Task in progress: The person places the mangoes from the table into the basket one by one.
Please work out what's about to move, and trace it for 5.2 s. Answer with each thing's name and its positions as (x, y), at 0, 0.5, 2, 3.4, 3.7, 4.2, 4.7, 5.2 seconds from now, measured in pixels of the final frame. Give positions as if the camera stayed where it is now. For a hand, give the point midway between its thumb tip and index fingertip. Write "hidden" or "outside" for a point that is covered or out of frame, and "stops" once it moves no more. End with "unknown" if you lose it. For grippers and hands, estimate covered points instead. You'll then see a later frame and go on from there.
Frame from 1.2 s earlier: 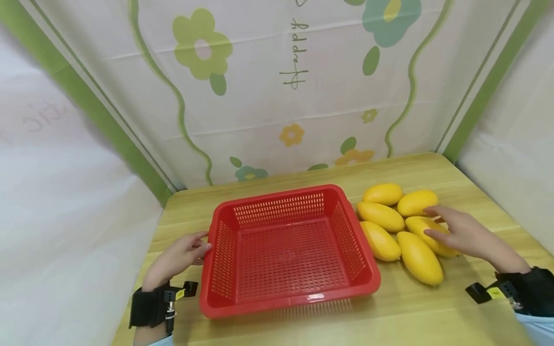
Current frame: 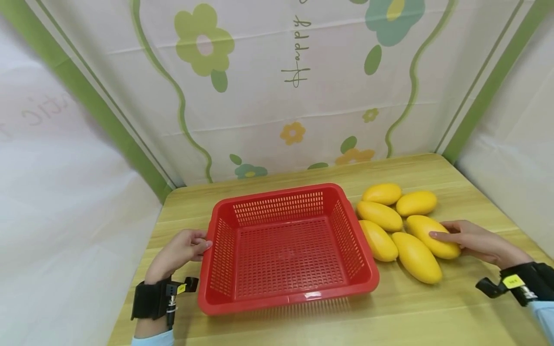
yellow mango: (432, 236) (436, 235) (400, 231) (372, 243) (367, 245) (347, 250) (333, 256) (329, 261)
right hand: (439, 231) (440, 229) (404, 223) (375, 234) (367, 237) (345, 247) (329, 254) (323, 260)

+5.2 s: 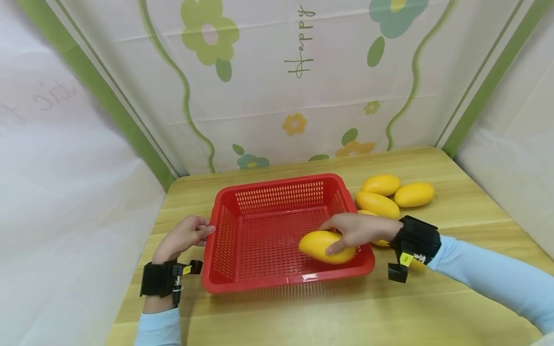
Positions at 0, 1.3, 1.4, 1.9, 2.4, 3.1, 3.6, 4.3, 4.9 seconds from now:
yellow mango: (327, 247) (323, 259) stops
right hand: (322, 247) (318, 260) (318, 259) (322, 247) (343, 227) (377, 215) (397, 216) (412, 224) (418, 230)

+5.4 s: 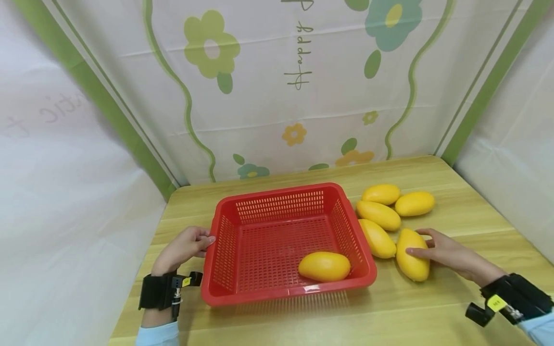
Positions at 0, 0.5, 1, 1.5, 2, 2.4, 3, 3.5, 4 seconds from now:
yellow mango: (412, 255) (415, 254) (411, 247) (403, 239) (386, 232) (375, 227) (367, 226) (351, 224) (342, 223)
right hand: (418, 241) (421, 245) (419, 237) (409, 226) (395, 219) (379, 214) (368, 214) (352, 214) (341, 214)

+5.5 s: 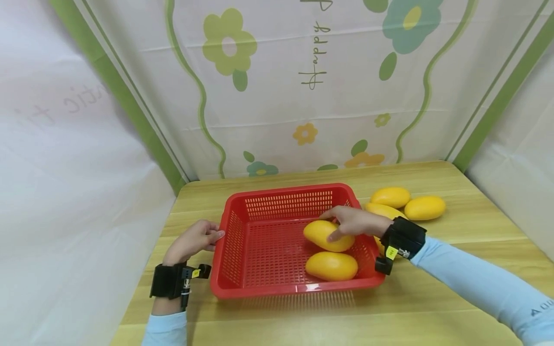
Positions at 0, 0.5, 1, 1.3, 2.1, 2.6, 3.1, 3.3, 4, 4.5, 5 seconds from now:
yellow mango: (381, 244) (381, 244) (381, 244) (381, 244) (381, 244) (381, 244) (381, 244) (381, 244) (381, 244) (399, 250) (401, 252)
right hand: (323, 232) (322, 234) (323, 239) (323, 236) (343, 218) (359, 215) (374, 221) (379, 225) (380, 234) (376, 245) (378, 250)

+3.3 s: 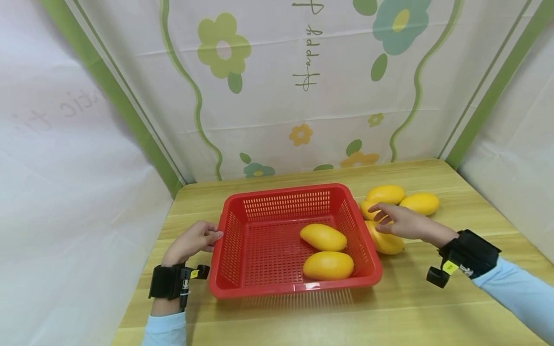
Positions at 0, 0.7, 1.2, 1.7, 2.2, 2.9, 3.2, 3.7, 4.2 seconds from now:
yellow mango: (384, 238) (384, 238) (384, 242) (386, 244) (388, 242) (393, 236) (394, 233) (392, 229) (382, 224)
right hand: (373, 223) (375, 231) (371, 242) (373, 247) (381, 243) (389, 234) (392, 233) (390, 224) (380, 220)

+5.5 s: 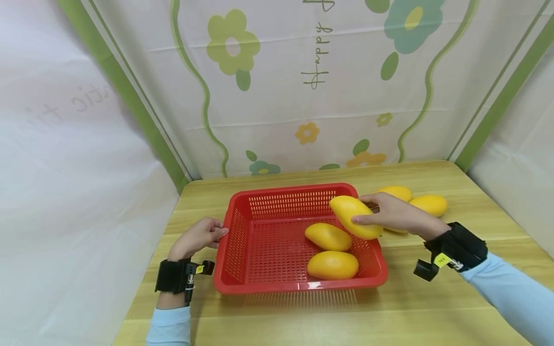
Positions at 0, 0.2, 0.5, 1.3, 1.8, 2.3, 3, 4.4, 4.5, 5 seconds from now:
yellow mango: (356, 217) (351, 216) (345, 213) (331, 210) (329, 210) (327, 211) (328, 214) stops
right hand: (354, 214) (348, 213) (341, 212) (327, 206) (324, 207) (323, 208) (325, 214) (346, 200) (352, 199) (369, 202)

